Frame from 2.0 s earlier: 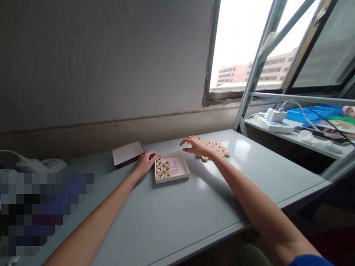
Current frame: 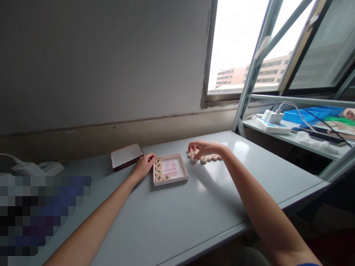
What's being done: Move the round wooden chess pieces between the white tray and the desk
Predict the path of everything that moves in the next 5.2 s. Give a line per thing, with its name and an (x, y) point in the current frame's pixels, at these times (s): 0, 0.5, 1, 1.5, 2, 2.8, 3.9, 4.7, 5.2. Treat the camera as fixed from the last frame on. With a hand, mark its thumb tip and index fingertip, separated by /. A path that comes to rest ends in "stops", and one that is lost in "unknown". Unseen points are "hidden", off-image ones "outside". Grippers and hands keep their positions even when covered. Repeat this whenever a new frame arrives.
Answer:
round wooden chess piece: (166, 177) (168, 175) (184, 168) (200, 162) stops
round wooden chess piece: (158, 163) (158, 163) (158, 163) (158, 163) (158, 163) (169, 151) hidden hidden hidden
round wooden chess piece: (158, 168) (158, 168) (158, 168) (158, 168) (158, 168) (158, 168) (183, 151) hidden hidden
round wooden chess piece: (158, 173) (158, 173) (158, 173) (158, 173) (158, 173) (158, 173) (158, 173) (159, 175) (187, 156)
right hand: (194, 159)/(189, 154) (172, 178)/(166, 174) unknown

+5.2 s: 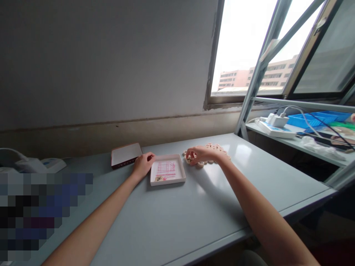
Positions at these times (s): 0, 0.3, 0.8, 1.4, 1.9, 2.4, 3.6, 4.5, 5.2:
folded red-printed chessboard sheet: (167, 169) (167, 169) (167, 169) (167, 169) (167, 169) (167, 169) (168, 176) (201, 186) (159, 169)
round wooden chess piece: (159, 179) (159, 179) (159, 179) (159, 179) (156, 179) (174, 164) hidden hidden hidden
left hand: (154, 157)/(156, 160) (155, 157)/(156, 160) (155, 158)/(157, 160) (154, 158)/(157, 159) (155, 157)/(157, 159) (153, 157)/(155, 159) (157, 159)/(160, 160) (150, 151)/(152, 153) (150, 150)/(155, 152)
right hand: (192, 163)/(187, 159) (188, 164)/(184, 161) (191, 165)/(189, 159) (188, 163)/(187, 160) (164, 179)/(156, 178) (174, 169)/(170, 165) (169, 175)/(168, 175) (209, 176)/(209, 168) (174, 160)/(170, 159)

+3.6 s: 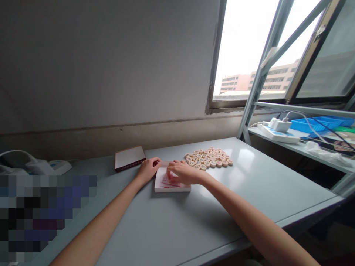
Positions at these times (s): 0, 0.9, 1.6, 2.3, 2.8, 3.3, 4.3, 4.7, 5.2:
folded red-printed chessboard sheet: (171, 180) (204, 191) (164, 173) (169, 176) (167, 177) (167, 178) (168, 182) stops
round wooden chess piece: hidden hidden hidden hidden hidden hidden (195, 168) (174, 167) (164, 177)
left hand: (160, 163)/(162, 164) (153, 155)/(155, 156) (153, 154)/(158, 156) (165, 166)/(164, 169) (165, 167)/(165, 172) (166, 167)/(166, 173) (157, 161)/(158, 164) (162, 162)/(163, 167) (168, 168)/(166, 167)
right hand: (171, 179)/(170, 179) (211, 181)/(211, 173) (176, 165)/(172, 163) (178, 167)/(172, 164) (177, 168)/(171, 166) (175, 170)/(172, 169) (198, 171)/(194, 168) (177, 171)/(174, 166) (192, 162)/(190, 162)

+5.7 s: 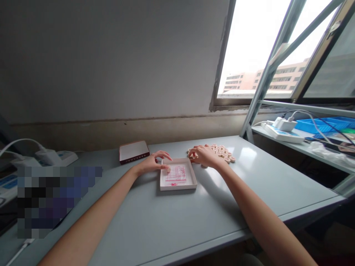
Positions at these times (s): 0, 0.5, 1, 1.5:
round wooden chess piece: (166, 171) (165, 164) stops
round wooden chess piece: (192, 157) (181, 162) (175, 162) (172, 162)
left hand: (170, 167)/(171, 162) (170, 160)/(168, 159) (169, 156)/(168, 157) (170, 165)/(173, 158)
right hand: (190, 158)/(190, 157) (180, 162)/(180, 160) (176, 164)/(174, 162) (182, 156)/(180, 156)

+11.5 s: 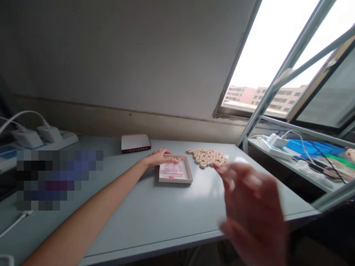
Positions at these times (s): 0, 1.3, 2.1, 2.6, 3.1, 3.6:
round wooden chess piece: hidden hidden (199, 152) (186, 149) (166, 163) (166, 165)
left hand: (175, 161)/(171, 155) (168, 154)/(168, 154) (167, 154)/(168, 155) (168, 154)/(168, 155) (170, 154)/(171, 156) (170, 166)/(173, 155)

